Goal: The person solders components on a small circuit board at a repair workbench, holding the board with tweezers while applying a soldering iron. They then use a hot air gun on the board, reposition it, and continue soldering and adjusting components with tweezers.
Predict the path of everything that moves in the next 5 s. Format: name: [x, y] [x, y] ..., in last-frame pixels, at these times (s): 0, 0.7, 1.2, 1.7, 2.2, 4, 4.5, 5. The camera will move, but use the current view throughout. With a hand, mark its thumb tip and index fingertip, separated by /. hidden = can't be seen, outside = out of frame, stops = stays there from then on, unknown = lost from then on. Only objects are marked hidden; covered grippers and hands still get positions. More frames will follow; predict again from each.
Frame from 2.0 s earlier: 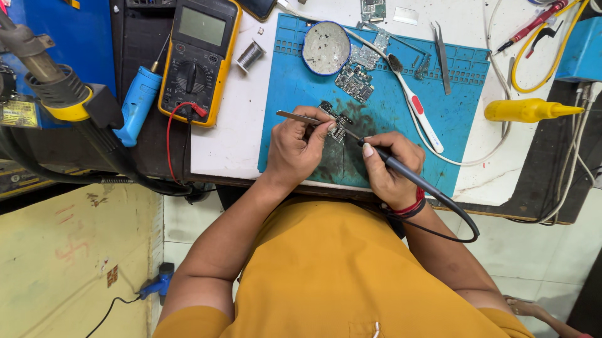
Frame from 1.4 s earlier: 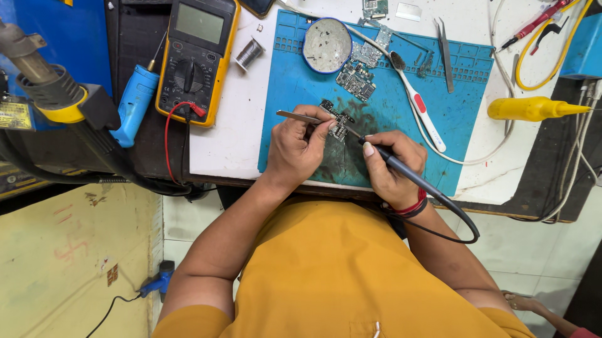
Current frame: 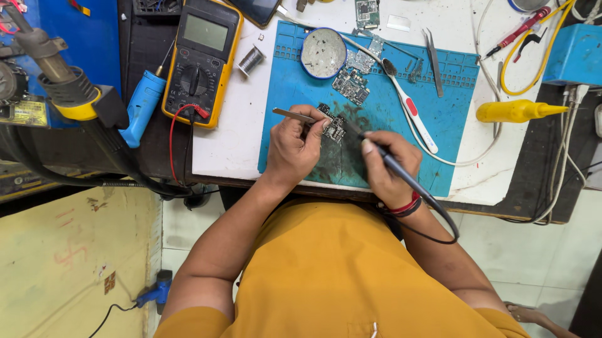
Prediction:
grey soldering iron: [395, 167] [410, 78] [421, 78] [431, 79] [394, 147] hidden outside outside
straight metal tweezers: [296, 115] [326, 121] [312, 87] [322, 116] [279, 87] [248, 88] stops
dark circuit board with white label: [332, 125] [332, 126] [289, 83] [292, 94] stops
green circuit board with long thin arm: [364, 57] [364, 57] [364, 57] [373, 37] [323, 122] stops
black and yellow hot air gun: [77, 103] [77, 103] [77, 103] [77, 103] [77, 103] [99, 99] [204, 92] [348, 103]
left hand: [326, 120]/[321, 117] [337, 134]/[318, 123] [307, 109]/[299, 101] [330, 127]/[327, 113] [276, 108]/[268, 89] [138, 139]/[108, 142] [216, 173]/[179, 160] [317, 212]/[299, 186]
right hand: [368, 141]/[370, 134] [411, 49]/[402, 44] [421, 48]/[416, 38] [418, 41]/[421, 32] [376, 122]/[385, 112] unknown

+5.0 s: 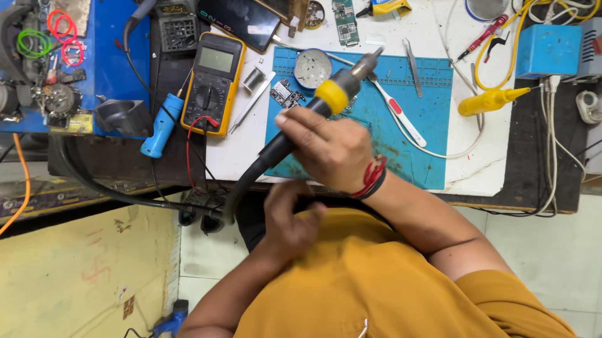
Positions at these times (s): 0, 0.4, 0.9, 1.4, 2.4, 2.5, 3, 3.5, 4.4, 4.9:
straight metal tweezers: [253, 100] [253, 100] [253, 100] [241, 121] [319, 81] [362, 65] [375, 133] [393, 138] [372, 150] [372, 149]
black and yellow hot air gun: [331, 96] [249, 144] [275, 155] [225, 202] [224, 197] [233, 185] [306, 87] stops
left hand: [316, 202]/[299, 179] [206, 188]/[202, 167] [274, 148]/[261, 149] [169, 201]/[179, 201] [144, 196]/[165, 202] [158, 175]/[177, 183] [311, 20]/[304, 44] [307, 35]/[297, 55] [311, 38]/[305, 58] [309, 36]/[300, 54]
right hand: [295, 144]/[278, 123] [326, 149]/[328, 134] [342, 120]/[343, 113] [248, 117]/[251, 112] [322, 79]/[299, 70] [359, 74]/[358, 50] [358, 131]/[361, 117] [372, 127]/[378, 113] [349, 146]/[351, 137] [348, 145]/[350, 136]

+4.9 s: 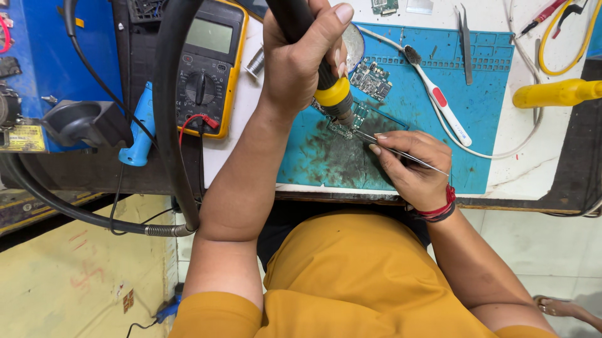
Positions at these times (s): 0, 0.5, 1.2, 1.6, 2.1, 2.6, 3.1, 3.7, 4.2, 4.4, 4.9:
black and yellow hot air gun: [332, 91] [330, 92] [331, 92] [332, 95] [328, 97] [325, 97] [324, 99] [328, 103] [328, 103] [334, 108] [329, 104]
left hand: [345, 14]/[330, 39] [340, 13]/[324, 40] [342, 16]/[329, 43] [349, 20]/[332, 44] [344, 24]/[328, 48] [336, 25]/[324, 49] [332, 25]/[324, 45] [339, 30]/[331, 53] [340, 31]/[334, 51] [349, 37]/[339, 64] [340, 32]/[333, 50]
right hand: [376, 148]/[381, 139] [374, 148]/[379, 138] [375, 147]/[380, 137] [376, 146]/[382, 138] [383, 145]/[395, 138] [384, 147]/[396, 144] [383, 149]/[395, 145] [379, 150]/[389, 148] [378, 151]/[386, 150] stops

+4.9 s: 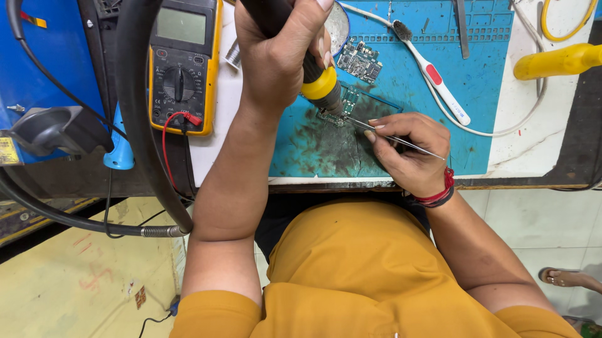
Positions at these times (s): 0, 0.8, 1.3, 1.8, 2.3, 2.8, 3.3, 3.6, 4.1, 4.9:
straight metal tweezers: [396, 139] [398, 140] [399, 139] [400, 137] [402, 136] [400, 136] [401, 140] [401, 140] [401, 140] [416, 125]
black and yellow hot air gun: [319, 83] [320, 83] [321, 82] [320, 81] [318, 78] [320, 77] [320, 81] [321, 84] [318, 83] [306, 83]
left hand: outside/[319, 21] outside/[314, 33] [324, 0]/[317, 26] outside/[319, 19] stops
right hand: [371, 134]/[380, 131] [373, 136]/[383, 132] [374, 134]/[383, 132] [375, 134]/[384, 130] [376, 132]/[386, 128] [376, 132]/[385, 129] [376, 136]/[386, 133] [376, 136]/[385, 133] [377, 137]/[386, 133] [386, 115]/[397, 111]

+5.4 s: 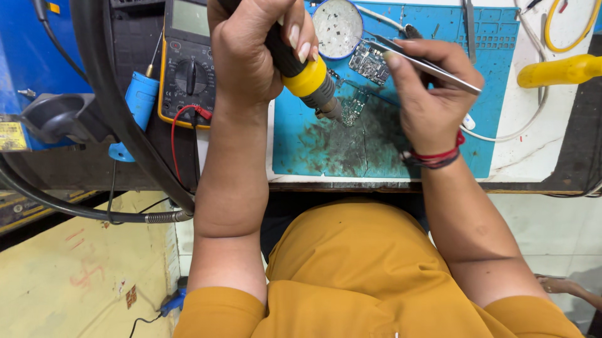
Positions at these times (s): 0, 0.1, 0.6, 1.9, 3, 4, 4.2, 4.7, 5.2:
straight metal tweezers: [425, 66] [443, 80] [405, 143] [397, 36] [415, 145] [431, 141] [437, 124] [439, 120] [449, 110]
black and yellow hot air gun: [305, 76] [307, 78] [330, 80] [272, 174] [47, 98] [46, 107] stops
round blue tin of paste: [337, 28] [337, 28] [337, 28] [337, 28] [337, 28] [337, 28] [337, 28] [338, 15] [337, 17]
left hand: outside/[285, 23] outside/[288, 24] outside/[324, 28] [117, 204]/[191, 175] [78, 173]/[131, 143] [344, 146]/[338, 144] [334, 118]/[320, 106] [350, 44]/outside [351, 49]/[305, 4]
right hand: [395, 57]/[407, 51] [410, 73]/[424, 65] [384, 139]/[392, 134] [372, 38]/[382, 27] [395, 144]/[404, 134] [418, 136]/[418, 119] [426, 120]/[425, 96] [429, 116]/[432, 93] [429, 102]/[434, 75]

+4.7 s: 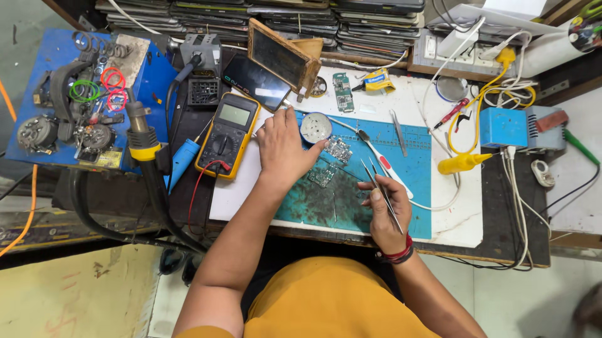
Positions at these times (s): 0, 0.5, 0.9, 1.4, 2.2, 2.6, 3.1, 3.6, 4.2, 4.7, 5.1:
straight metal tweezers: [383, 195] [387, 188] [390, 186] [390, 180] [399, 176] [400, 174] [397, 174] [402, 172] [373, 192] [367, 199] [366, 199]
round blue tin of paste: [315, 128] [316, 129] [325, 134] [343, 159] [349, 163] [348, 163] [348, 163] [328, 124] [323, 121] stops
left hand: [325, 144]/[289, 108] [326, 148]/[299, 121] [333, 153]/[312, 117] [353, 183]/[331, 140] [357, 187]/[338, 142] [357, 187]/[336, 142] [356, 187]/[336, 142] [337, 144]/[315, 107] [298, 183]/[298, 175] [313, 197]/[315, 186] [314, 196]/[316, 186]
right hand: [375, 192]/[377, 178] [373, 182]/[377, 166] [373, 178]/[380, 165] [370, 168]/[375, 160] [379, 171]/[383, 160] [380, 170]/[385, 160] [378, 170]/[383, 160] [387, 166]/[389, 157] [352, 189]/[355, 182] [348, 193]/[352, 190] [346, 192]/[349, 190]

